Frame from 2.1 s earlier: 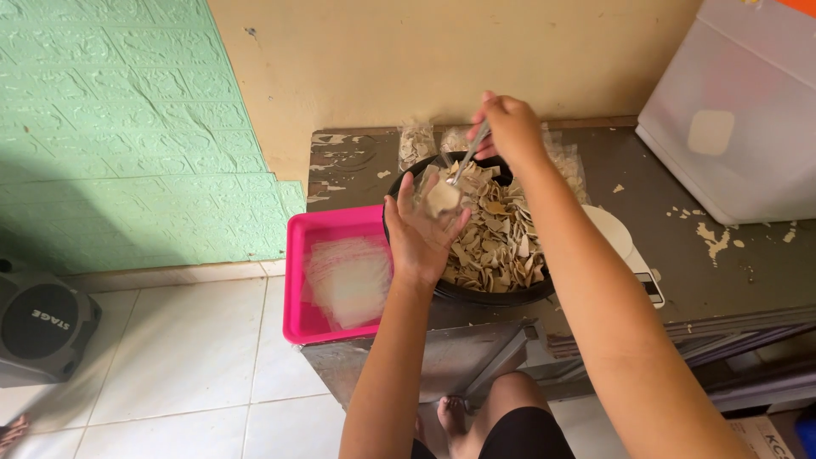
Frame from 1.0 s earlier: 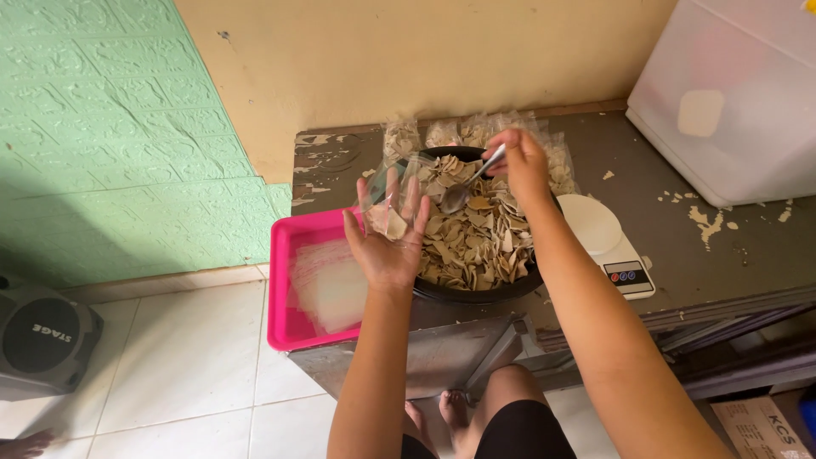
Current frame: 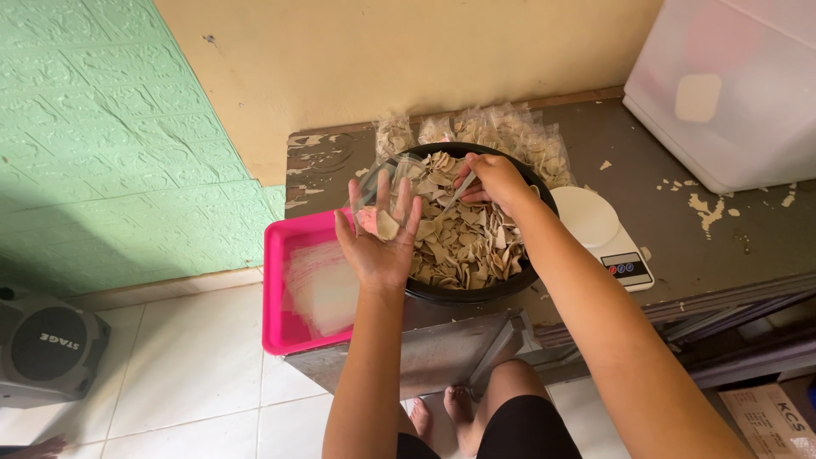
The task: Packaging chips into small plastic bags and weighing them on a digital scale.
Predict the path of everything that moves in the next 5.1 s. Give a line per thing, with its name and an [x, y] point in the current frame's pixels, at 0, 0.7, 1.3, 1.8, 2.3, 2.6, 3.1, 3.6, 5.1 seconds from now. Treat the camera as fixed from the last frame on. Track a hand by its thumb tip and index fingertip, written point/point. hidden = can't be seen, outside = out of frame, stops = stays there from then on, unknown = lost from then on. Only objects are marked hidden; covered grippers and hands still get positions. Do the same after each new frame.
metal spoon: [454, 196] [457, 190] [469, 175] [485, 124] [436, 155] [475, 119] [488, 164] [482, 148] [455, 172]
right hand: [467, 154]/[458, 175] [478, 148]/[467, 165] [510, 133]/[496, 148] [540, 64]/[522, 85] [457, 86]/[448, 108] [545, 56]/[520, 68] [545, 135]/[525, 141] [499, 147]/[493, 141] [483, 153]/[473, 162]

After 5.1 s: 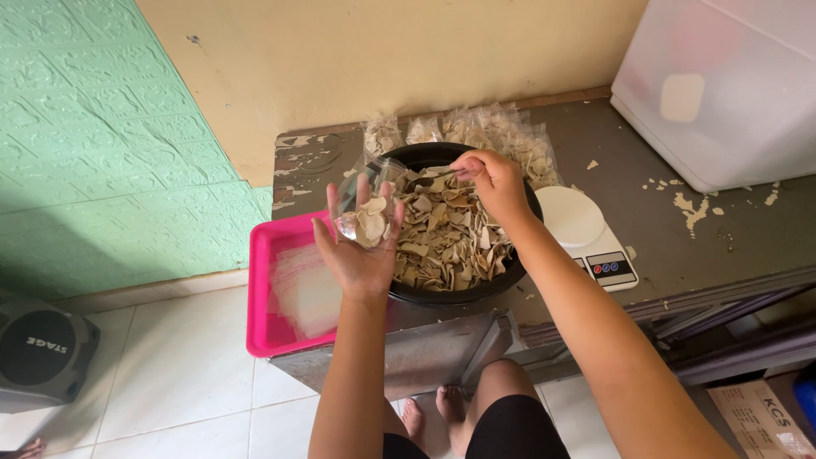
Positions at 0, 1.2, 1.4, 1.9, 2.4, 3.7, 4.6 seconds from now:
metal spoon: [440, 175] [442, 195] [442, 191] [452, 179] [448, 128] [438, 193] [452, 181]
right hand: [467, 156]/[458, 164] [464, 158]/[454, 174] [467, 156]/[455, 171] [495, 142]/[483, 152] [494, 84]/[482, 98] [470, 149]/[460, 164] [496, 143]/[482, 155]

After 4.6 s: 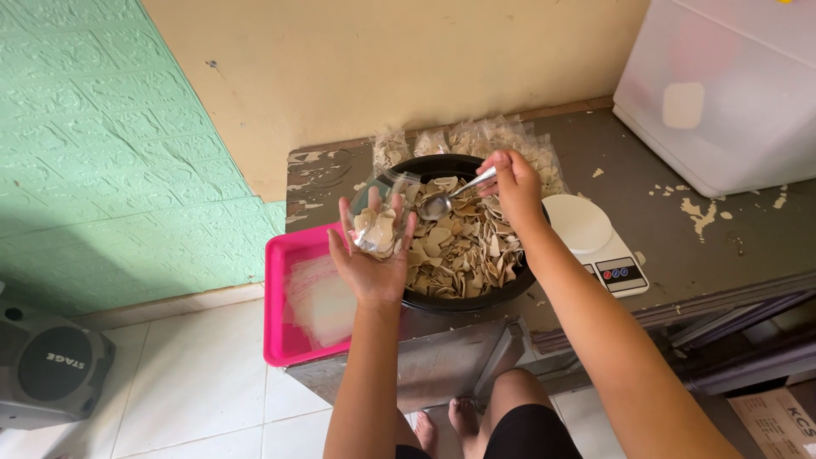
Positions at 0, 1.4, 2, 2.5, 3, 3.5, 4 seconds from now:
metal spoon: [460, 190] [452, 208] [447, 202] [447, 209] [452, 204] [465, 195] [473, 131]
right hand: [502, 152]/[490, 164] [476, 165]/[467, 184] [474, 162]/[464, 178] [463, 171]/[455, 187] [471, 167]/[462, 182] [499, 157]/[489, 171] [525, 86]/[511, 102]

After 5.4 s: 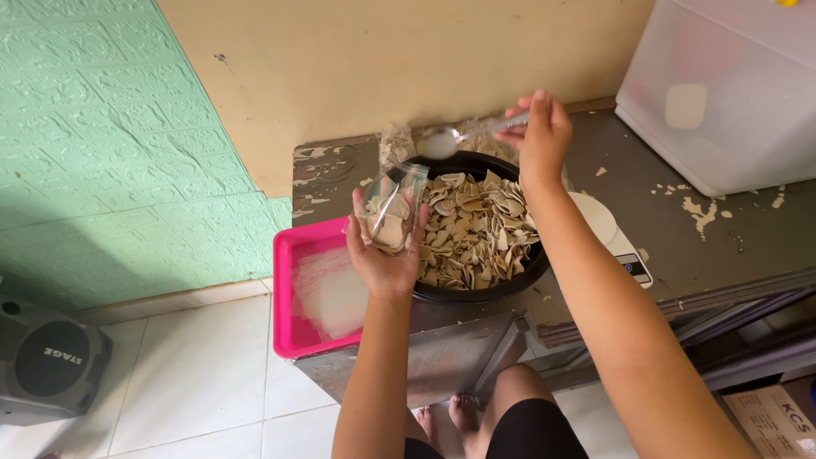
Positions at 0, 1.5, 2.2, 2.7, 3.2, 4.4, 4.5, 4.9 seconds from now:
metal spoon: [474, 130] [471, 204] [464, 206] [486, 193] [481, 196] [466, 217] stops
right hand: [549, 95]/[527, 103] [500, 153]/[488, 174] [489, 160]/[480, 180] [527, 144]/[509, 160] [515, 150]/[501, 168] [471, 179]/[468, 197] [471, 179]/[467, 196] [477, 175]/[471, 193]

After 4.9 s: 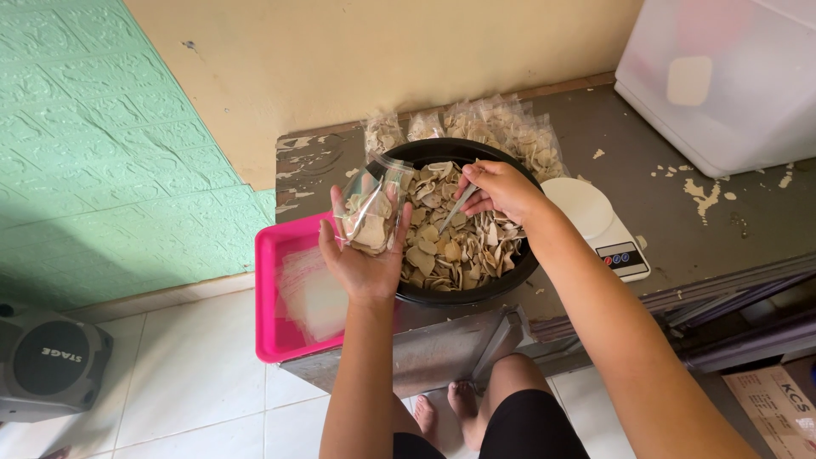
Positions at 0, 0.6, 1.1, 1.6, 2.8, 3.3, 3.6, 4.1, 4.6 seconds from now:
metal spoon: [454, 210] [457, 207] [460, 191] [472, 113] [433, 111] [453, 191] [435, 188] [447, 181] [446, 194]
right hand: [463, 166]/[459, 185] [468, 160]/[464, 179] [493, 135]/[483, 155] [505, 54]/[494, 77] [504, 34]/[485, 53] [494, 135]/[481, 150] [467, 150]/[456, 160] [480, 145]/[468, 159] [469, 155]/[460, 172]

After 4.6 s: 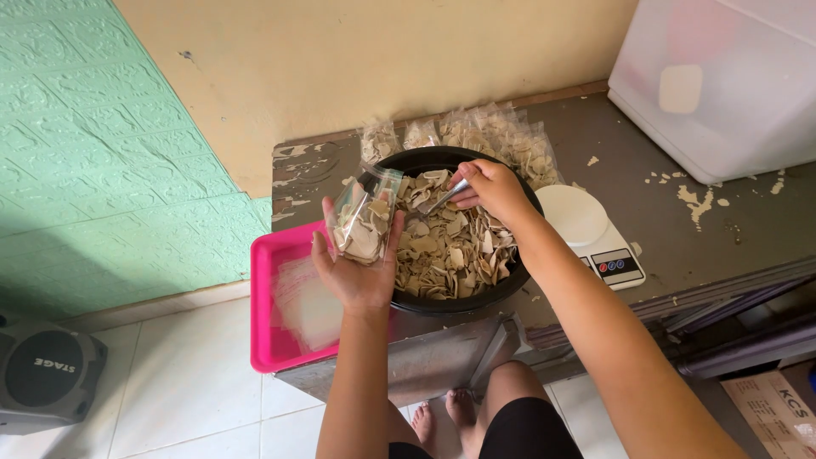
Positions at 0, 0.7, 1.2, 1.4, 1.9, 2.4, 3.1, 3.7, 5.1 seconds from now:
metal spoon: [441, 201] [442, 210] [440, 211] [441, 211] [444, 208] [444, 211] [441, 214] [441, 216] [456, 182]
right hand: [463, 163]/[454, 179] [458, 172]/[452, 189] [453, 173]/[449, 191] [452, 174]/[448, 191] [459, 169]/[453, 185] [458, 171]/[452, 188] [453, 175]/[448, 191] [452, 177]/[447, 193] [492, 140]/[479, 157]

